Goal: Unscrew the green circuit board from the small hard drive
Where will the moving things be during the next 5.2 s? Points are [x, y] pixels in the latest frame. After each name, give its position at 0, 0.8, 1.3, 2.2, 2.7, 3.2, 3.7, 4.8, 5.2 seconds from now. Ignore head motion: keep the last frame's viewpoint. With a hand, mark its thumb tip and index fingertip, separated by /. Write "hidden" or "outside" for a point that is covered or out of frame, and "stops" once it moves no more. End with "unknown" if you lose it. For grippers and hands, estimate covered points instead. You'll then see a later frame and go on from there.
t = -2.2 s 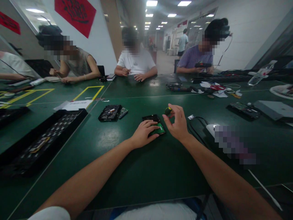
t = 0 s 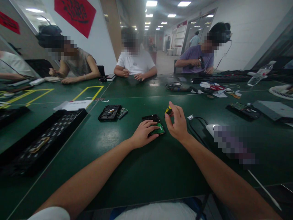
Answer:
left hand: [158, 136]/[160, 128] [158, 136]/[160, 128] [158, 135]/[161, 128] [157, 134]/[161, 128] [158, 135]/[161, 129] [158, 135]/[160, 120] [158, 135]/[160, 120] [158, 135]/[161, 129] [158, 135]/[161, 129]

